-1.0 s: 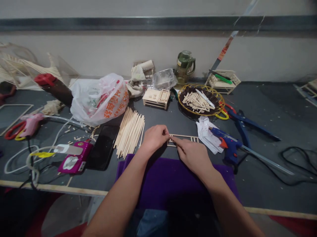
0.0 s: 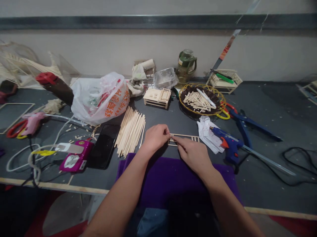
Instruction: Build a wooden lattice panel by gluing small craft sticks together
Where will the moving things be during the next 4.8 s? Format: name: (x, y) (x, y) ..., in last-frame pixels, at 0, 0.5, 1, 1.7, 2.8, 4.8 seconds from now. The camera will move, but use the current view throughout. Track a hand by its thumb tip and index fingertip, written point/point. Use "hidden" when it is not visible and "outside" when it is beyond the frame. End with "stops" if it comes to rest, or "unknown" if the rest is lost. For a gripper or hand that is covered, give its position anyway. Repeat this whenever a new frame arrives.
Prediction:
left hand: (169, 136)/(168, 137) (169, 133)/(168, 135) (169, 140)/(168, 134) (168, 128)/(166, 126) (162, 126)/(166, 122) (157, 109)/(143, 92)
right hand: (180, 144)/(172, 137) (190, 138)/(189, 138) (209, 141)/(205, 148) (236, 154)/(234, 147) (237, 159)/(242, 152) (236, 103)/(234, 95)

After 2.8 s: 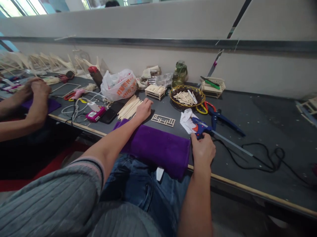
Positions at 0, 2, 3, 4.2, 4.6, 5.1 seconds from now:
left hand: (150, 106)/(154, 104) (144, 89)/(137, 77) (153, 100)/(153, 90) stops
right hand: (194, 134)/(202, 134) (186, 89)/(188, 85) (174, 95)/(175, 94) (168, 96)/(168, 97) (166, 96)/(166, 102) (167, 95)/(167, 101)

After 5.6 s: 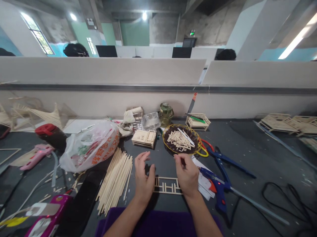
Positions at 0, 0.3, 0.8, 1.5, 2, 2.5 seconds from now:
left hand: (152, 164)/(150, 154) (152, 164)/(149, 153) (152, 163)/(149, 153) (145, 160)/(140, 151) (146, 160)/(142, 152) (147, 159)/(143, 151)
right hand: (177, 157)/(176, 158) (181, 157)/(180, 148) (180, 156)/(177, 154) (188, 153)/(188, 150) (184, 154)/(182, 152) (180, 155)/(178, 152)

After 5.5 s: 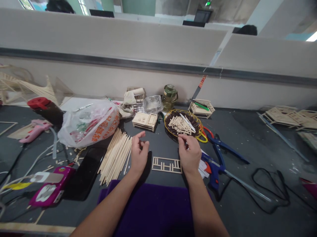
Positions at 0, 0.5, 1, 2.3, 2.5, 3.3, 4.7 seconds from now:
left hand: (148, 142)/(145, 134) (148, 142)/(146, 134) (147, 142)/(146, 134) (151, 143)/(153, 135) (151, 143)/(154, 135) (151, 142)/(154, 135) (150, 140)/(150, 132)
right hand: (181, 138)/(178, 136) (181, 138)/(179, 136) (189, 125)/(188, 124) (199, 105)/(200, 103) (201, 107)/(200, 102) (200, 108)/(198, 106) (216, 115)/(208, 112)

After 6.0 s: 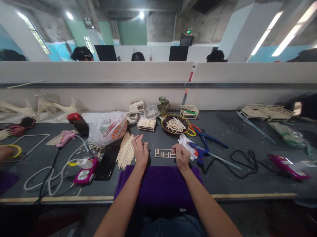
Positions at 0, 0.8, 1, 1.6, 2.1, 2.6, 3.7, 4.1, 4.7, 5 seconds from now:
left hand: (146, 142)/(144, 135) (146, 142)/(147, 137) (147, 141)/(147, 137) (147, 141)/(147, 136) (147, 141)/(148, 136) (157, 150)/(161, 150) (155, 143)/(158, 140) (156, 148)/(160, 144) (159, 154)/(165, 153) (159, 155)/(167, 151)
right hand: (178, 146)/(172, 149) (177, 144)/(172, 148) (177, 144)/(173, 148) (177, 144)/(172, 148) (177, 145)/(173, 148) (177, 144)/(175, 142) (175, 151)/(171, 147) (178, 148)/(176, 144) (179, 147)/(177, 144) (180, 145)/(178, 143)

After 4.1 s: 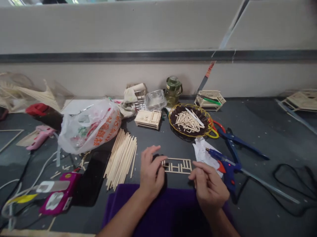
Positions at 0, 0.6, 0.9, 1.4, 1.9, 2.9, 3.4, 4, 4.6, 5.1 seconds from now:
left hand: (160, 163)/(167, 158) (164, 171)/(174, 169) (164, 170)/(177, 166) (165, 169)/(177, 162) (168, 166)/(178, 162) (170, 167)/(177, 163) (165, 166)/(173, 164) (163, 162)/(164, 159) (168, 165)/(165, 149) (157, 163)/(161, 147)
right hand: (197, 170)/(194, 162) (199, 169)/(196, 161) (202, 167)/(197, 160) (204, 167)/(199, 159) (210, 170)/(205, 161) (206, 171)/(202, 162) (205, 170)/(201, 162) (208, 169)/(204, 160) (217, 170)/(213, 163) (209, 166)/(206, 158)

